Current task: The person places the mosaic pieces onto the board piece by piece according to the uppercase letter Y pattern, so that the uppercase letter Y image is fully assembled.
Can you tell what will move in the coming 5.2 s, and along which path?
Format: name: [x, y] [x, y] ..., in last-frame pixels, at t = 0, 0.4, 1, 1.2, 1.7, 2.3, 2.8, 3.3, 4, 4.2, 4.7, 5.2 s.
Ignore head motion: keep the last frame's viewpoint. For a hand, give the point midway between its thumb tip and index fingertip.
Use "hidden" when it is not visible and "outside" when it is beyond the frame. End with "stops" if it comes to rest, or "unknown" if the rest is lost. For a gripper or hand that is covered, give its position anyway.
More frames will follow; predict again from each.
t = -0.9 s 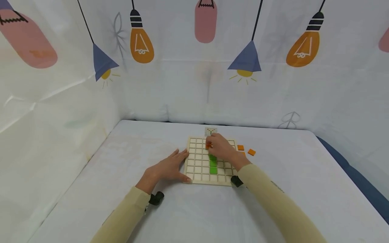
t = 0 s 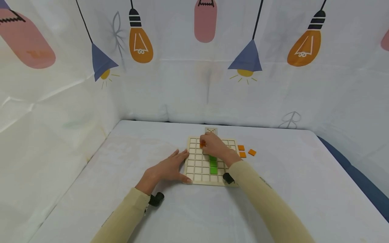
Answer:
right hand: [203, 147] [201, 147] [198, 147] [199, 148] [201, 149] [207, 149] [215, 149] [225, 148] [239, 150] [241, 152] [245, 156] [244, 157]

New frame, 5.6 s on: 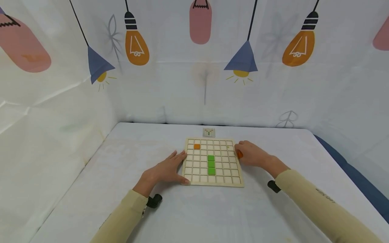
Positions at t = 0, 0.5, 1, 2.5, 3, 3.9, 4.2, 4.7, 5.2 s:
orange square mosaic tile: [239, 155] [239, 155] [238, 153] [224, 151] [217, 152] [209, 149] [207, 150] [204, 151] [204, 153]
right hand: [240, 158] [241, 159] [242, 157] [226, 155] [218, 155] [209, 154] [207, 154] [203, 155] [203, 156]

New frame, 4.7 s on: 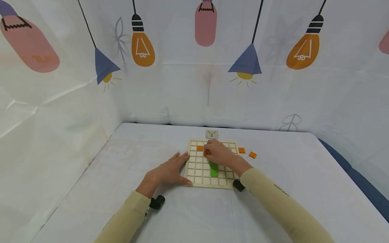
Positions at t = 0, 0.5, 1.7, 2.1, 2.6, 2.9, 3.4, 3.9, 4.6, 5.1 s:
right hand: [206, 157] [206, 157] [224, 154] [232, 155] [245, 155] [249, 155] [254, 159] [254, 159] [256, 160] [253, 157]

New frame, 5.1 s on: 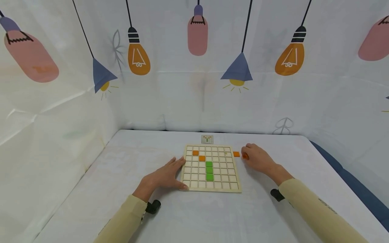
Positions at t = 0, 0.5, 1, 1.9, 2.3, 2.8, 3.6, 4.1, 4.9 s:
orange square mosaic tile: [246, 156] [238, 156] [233, 156] [223, 156] [218, 157] stops
right hand: [246, 159] [238, 160] [234, 160] [224, 160] [220, 161] [218, 162] [219, 162] [226, 161] [237, 157]

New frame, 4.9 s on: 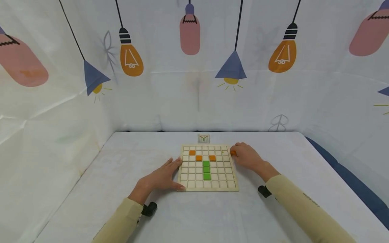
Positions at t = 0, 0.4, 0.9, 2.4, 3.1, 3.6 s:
orange square mosaic tile: [233, 153] [234, 154] [234, 154] [226, 152] [221, 152] [219, 152]
right hand: [233, 156] [234, 158] [236, 158] [228, 156] [223, 155] [220, 156]

